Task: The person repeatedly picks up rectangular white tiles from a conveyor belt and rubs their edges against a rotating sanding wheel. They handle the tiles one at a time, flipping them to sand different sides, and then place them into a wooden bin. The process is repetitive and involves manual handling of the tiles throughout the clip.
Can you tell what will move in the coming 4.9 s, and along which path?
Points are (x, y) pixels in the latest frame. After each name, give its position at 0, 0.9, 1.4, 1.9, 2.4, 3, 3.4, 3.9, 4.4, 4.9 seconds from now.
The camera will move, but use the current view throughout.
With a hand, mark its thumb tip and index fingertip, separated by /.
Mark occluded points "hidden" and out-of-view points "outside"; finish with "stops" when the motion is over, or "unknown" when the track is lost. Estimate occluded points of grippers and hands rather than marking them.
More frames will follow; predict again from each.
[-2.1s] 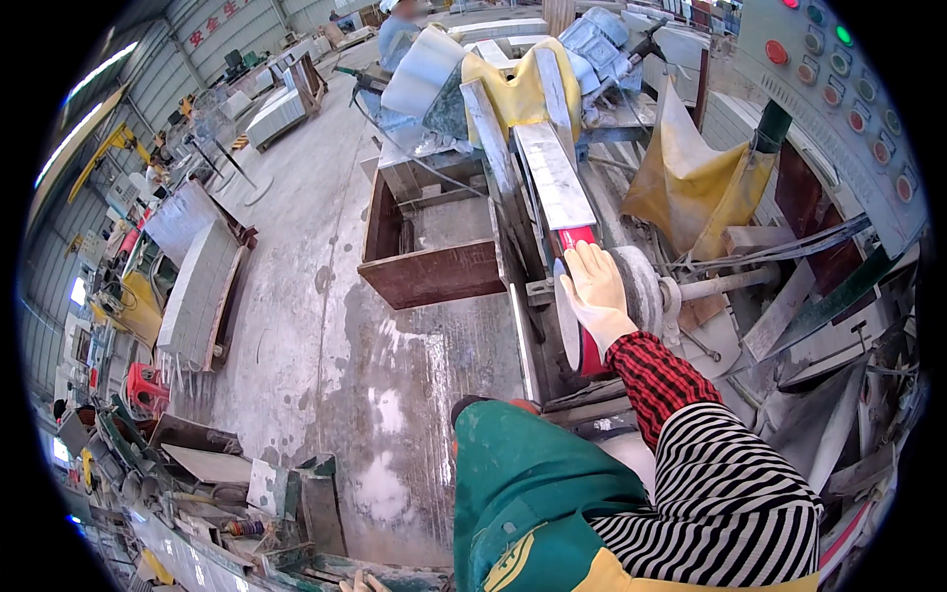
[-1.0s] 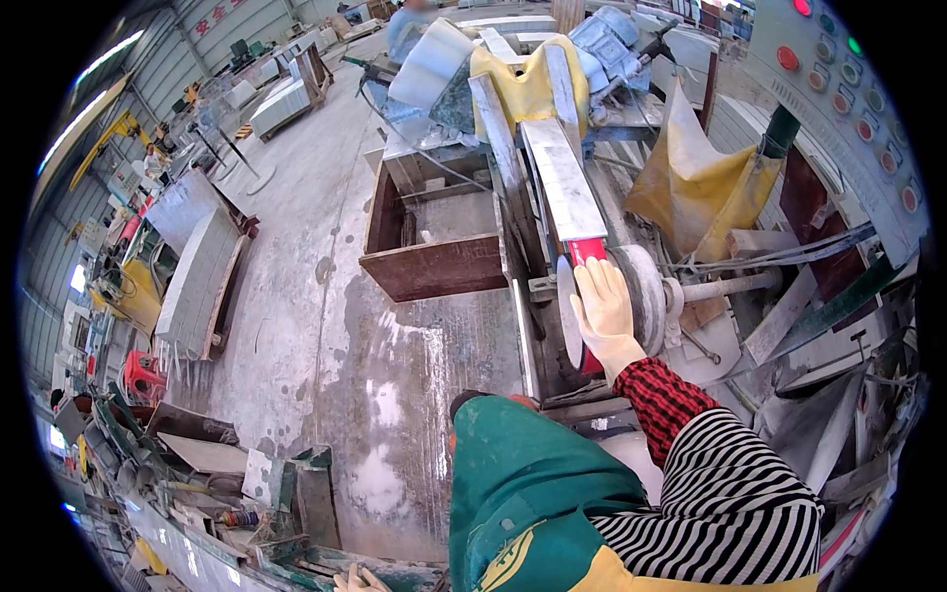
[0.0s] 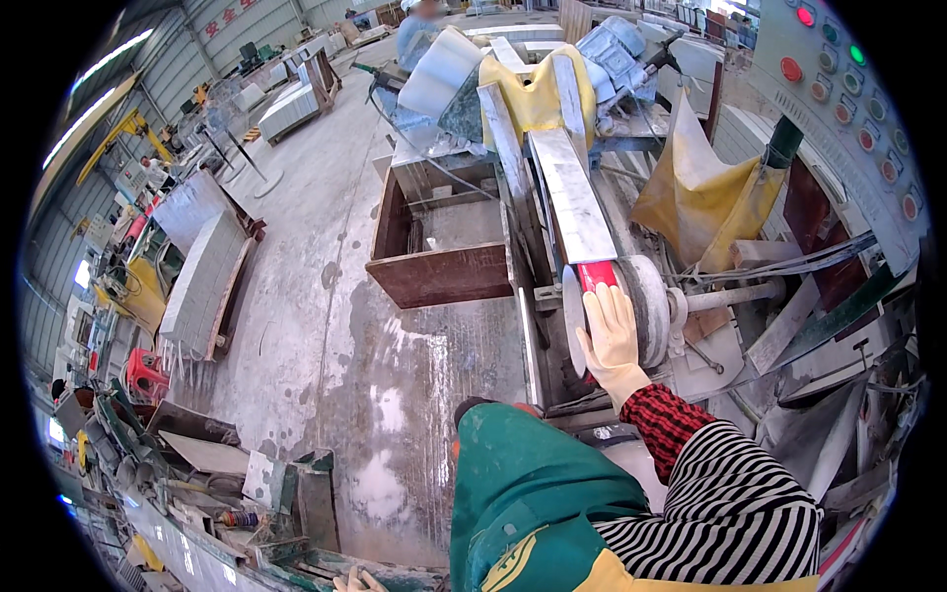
white rectangular marble tile: (582, 225) (582, 225) (587, 244) (575, 246) (296, 527) outside outside (313, 587) (313, 580) (337, 572)
left hand: (366, 573)/(356, 570) (365, 573)/(358, 571) (365, 572)/(357, 569) (341, 554)/(334, 549) (327, 484)/(331, 469) (331, 563)/(337, 539) (344, 564)/(352, 538) (339, 562)/(346, 540) (348, 560)/(335, 532) (309, 541)/(300, 531)
right hand: (585, 329)/(594, 295) (584, 349)/(596, 311) (571, 274)/(594, 240) (574, 241)/(570, 214) (396, 515)/(359, 492) (380, 560)/(344, 530) (330, 523)/(308, 482) (390, 559)/(365, 525) (375, 540)/(364, 527) (383, 545)/(374, 529)

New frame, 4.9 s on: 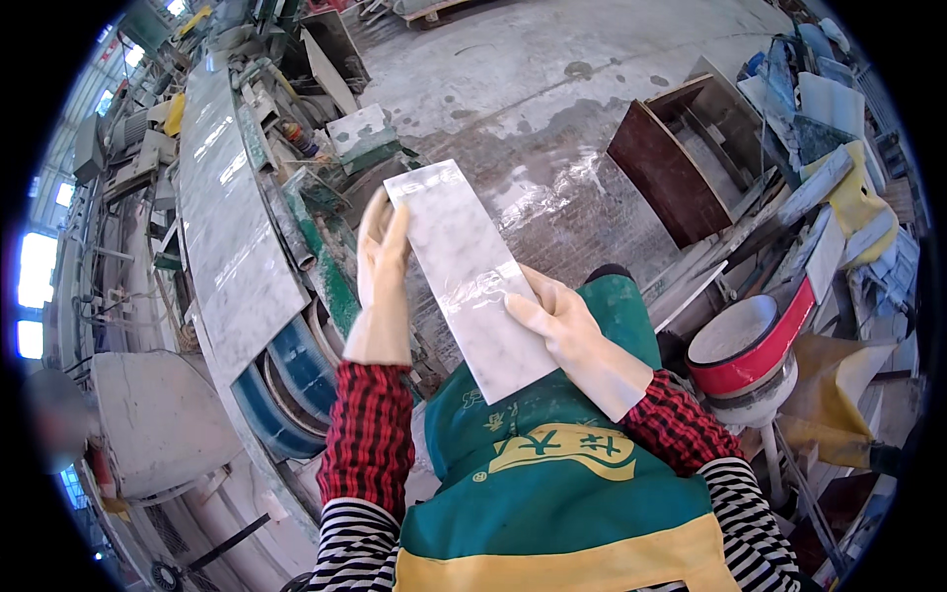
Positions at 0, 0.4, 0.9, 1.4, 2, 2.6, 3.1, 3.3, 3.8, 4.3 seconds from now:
white rectangular marble tile: (469, 278) (471, 254) (313, 366) (276, 363) (270, 357) (267, 350) (255, 351) stops
left hand: (404, 210)/(391, 193) (467, 349)/(462, 280) (299, 385)/(298, 363) (272, 384)/(273, 370) (264, 374)/(271, 362) (269, 366)/(283, 387) (376, 287)/(366, 262) (388, 280)/(377, 261) (393, 284)/(390, 284) (391, 284)/(385, 291)
right hand: (514, 298)/(489, 268) (514, 275)/(497, 242) (516, 243)/(490, 229) (720, 225)/(709, 217) (731, 277)/(722, 269) (739, 279)/(730, 273) (794, 306)/(808, 304) (791, 308)/(803, 304) (791, 329)/(800, 312) (785, 328)/(799, 322)

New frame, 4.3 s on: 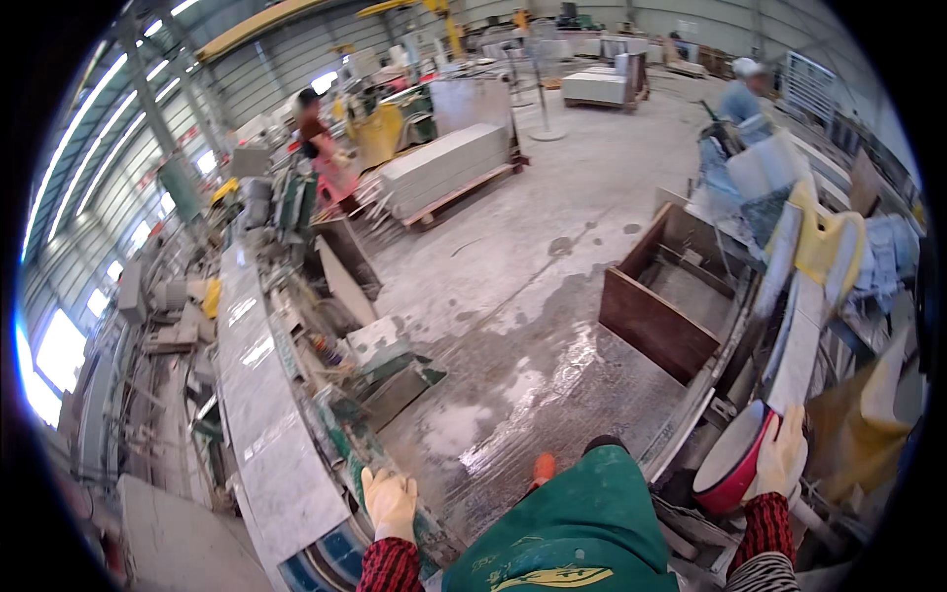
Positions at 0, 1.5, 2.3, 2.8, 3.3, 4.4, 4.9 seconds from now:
white rectangular marble tile: (792, 373) (792, 373) (790, 399) (798, 385) (547, 381) (441, 474) (448, 472)
left hand: (412, 480)/(408, 485) (409, 482)/(406, 479) (415, 480)/(411, 477) (394, 466)/(393, 456) (521, 406)/(527, 386) (431, 466)/(446, 455) (440, 466)/(460, 454)
right hand: (780, 421)/(795, 406) (773, 446)/(788, 429) (780, 420)/(805, 411) (786, 408)/(801, 396) (583, 431)/(590, 385) (459, 438)/(463, 387) (484, 457)/(491, 398)

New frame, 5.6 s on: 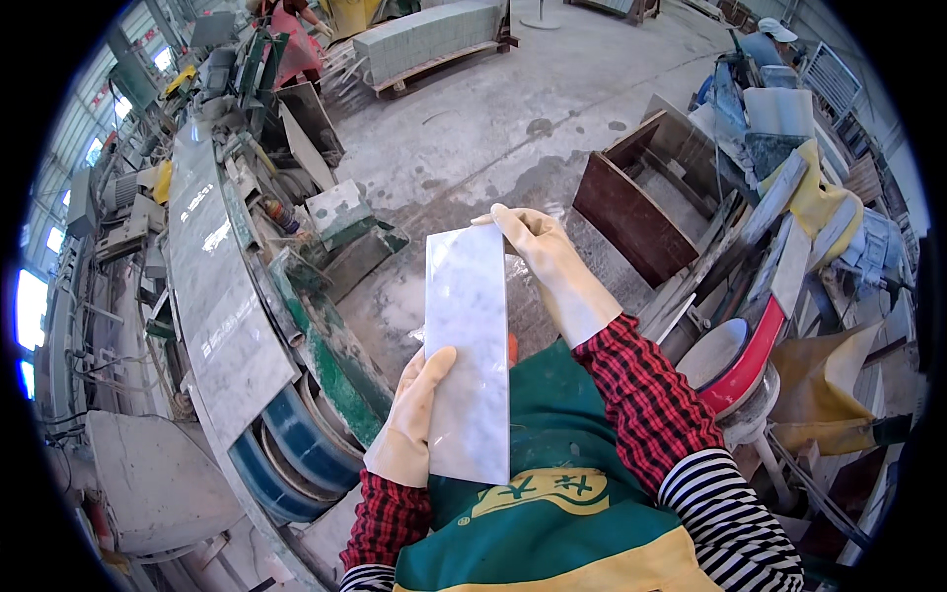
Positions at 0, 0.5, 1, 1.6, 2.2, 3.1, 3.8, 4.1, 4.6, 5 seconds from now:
white rectangular marble tile: (468, 352) (467, 356) (456, 356) (463, 349) (443, 324) (463, 302) (467, 343) (477, 350) (470, 344) (477, 352)
left hand: (448, 349)/(465, 337) (451, 350)/(473, 339) (434, 348)/(461, 349) (444, 345)/(461, 332) (423, 318)/(405, 273) (435, 338)/(438, 306) (442, 336)/(463, 319) (450, 343)/(467, 323) (445, 340)/(462, 320) (455, 345)/(470, 328)
right hand: (489, 220)/(481, 224) (493, 217)/(487, 229) (478, 232)/(468, 223) (494, 223)/(478, 234) (486, 343)/(470, 317) (493, 335)/(492, 298) (485, 259)/(502, 200) (514, 207)/(502, 220) (489, 264)/(503, 209) (512, 229)/(512, 235)

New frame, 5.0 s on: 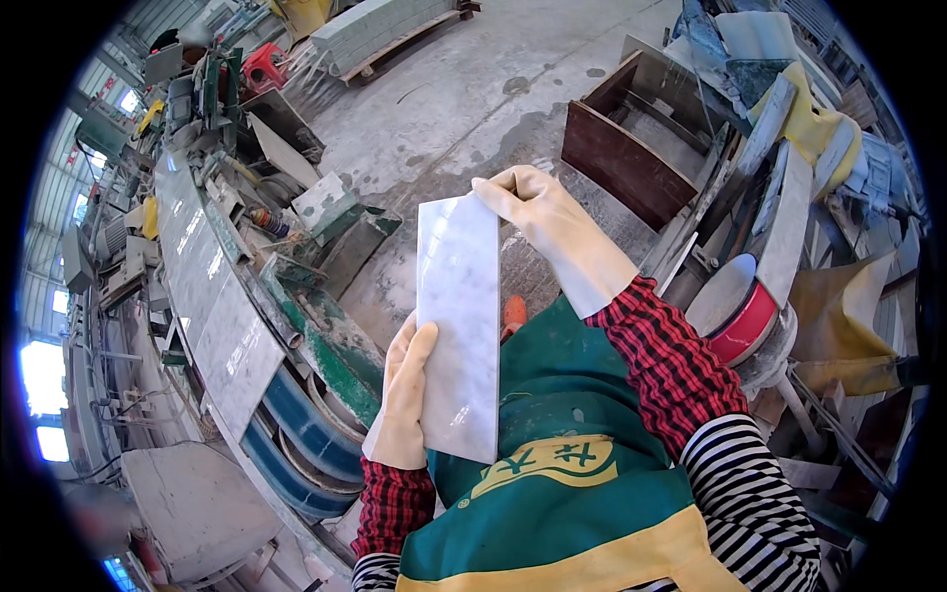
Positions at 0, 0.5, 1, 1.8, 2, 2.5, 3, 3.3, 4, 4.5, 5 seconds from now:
white rectangular marble tile: (459, 326) (411, 297) (278, 395) (259, 410) (259, 421) (261, 412) (264, 406) (261, 396) stops
white rectangular marble tile: (778, 259) (778, 259) (778, 259) (774, 249) (767, 247) (771, 257) (772, 274) (820, 262) (445, 282) (445, 315) (444, 323)
left hand: (434, 323)/(452, 301) (381, 291)/(410, 282) (280, 399)/(290, 380) (272, 415)/(278, 406) (269, 426)/(272, 414) (268, 421)/(278, 416) (288, 423)/(280, 417) (251, 341)/(259, 336) (414, 273)/(425, 260) (408, 303)/(435, 287) (407, 311)/(439, 295)
right hand: (477, 192)/(481, 197) (465, 389)/(465, 296) (751, 250)/(777, 228) (764, 270)/(788, 258) (765, 263)/(786, 251) (768, 278)/(786, 269) (765, 294)/(787, 284) (750, 303)/(781, 285) (501, 325)/(495, 250) (446, 257)/(461, 186) (441, 223)/(450, 189)

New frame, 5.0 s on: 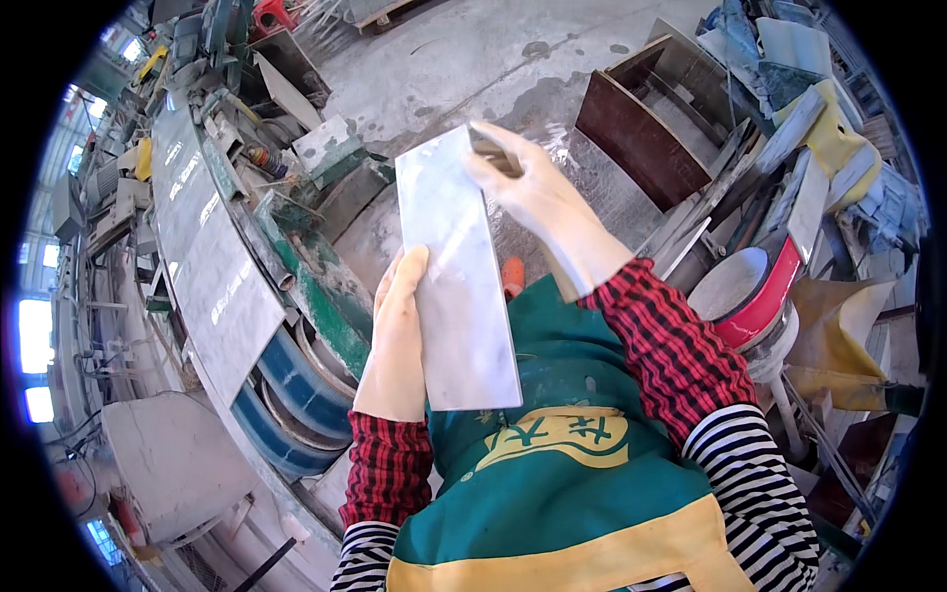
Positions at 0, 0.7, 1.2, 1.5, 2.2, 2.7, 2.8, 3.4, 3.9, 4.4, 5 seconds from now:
white rectangular marble tile: (457, 269) (409, 259) (448, 264) (454, 277) (446, 245) (435, 271) (443, 273) (450, 281) (320, 341) (264, 369) (258, 370)
left hand: (421, 251)/(456, 238) (366, 242)/(389, 234) (395, 212)/(382, 178) (353, 173)/(354, 163) (410, 246)/(425, 227) (398, 255)/(421, 241) (408, 255)/(431, 241) (414, 258)/(437, 249) (277, 346)/(295, 325) (256, 397)/(259, 383) (285, 396)/(273, 388)
right hand: (466, 162)/(475, 130) (498, 311)/(477, 270) (505, 277)/(477, 246) (514, 294)/(480, 261) (500, 273)/(486, 231) (448, 287)/(450, 181) (437, 250)/(452, 148) (446, 208)/(450, 169) (605, 257)/(595, 219) (780, 261)/(789, 258) (772, 258)/(788, 264)

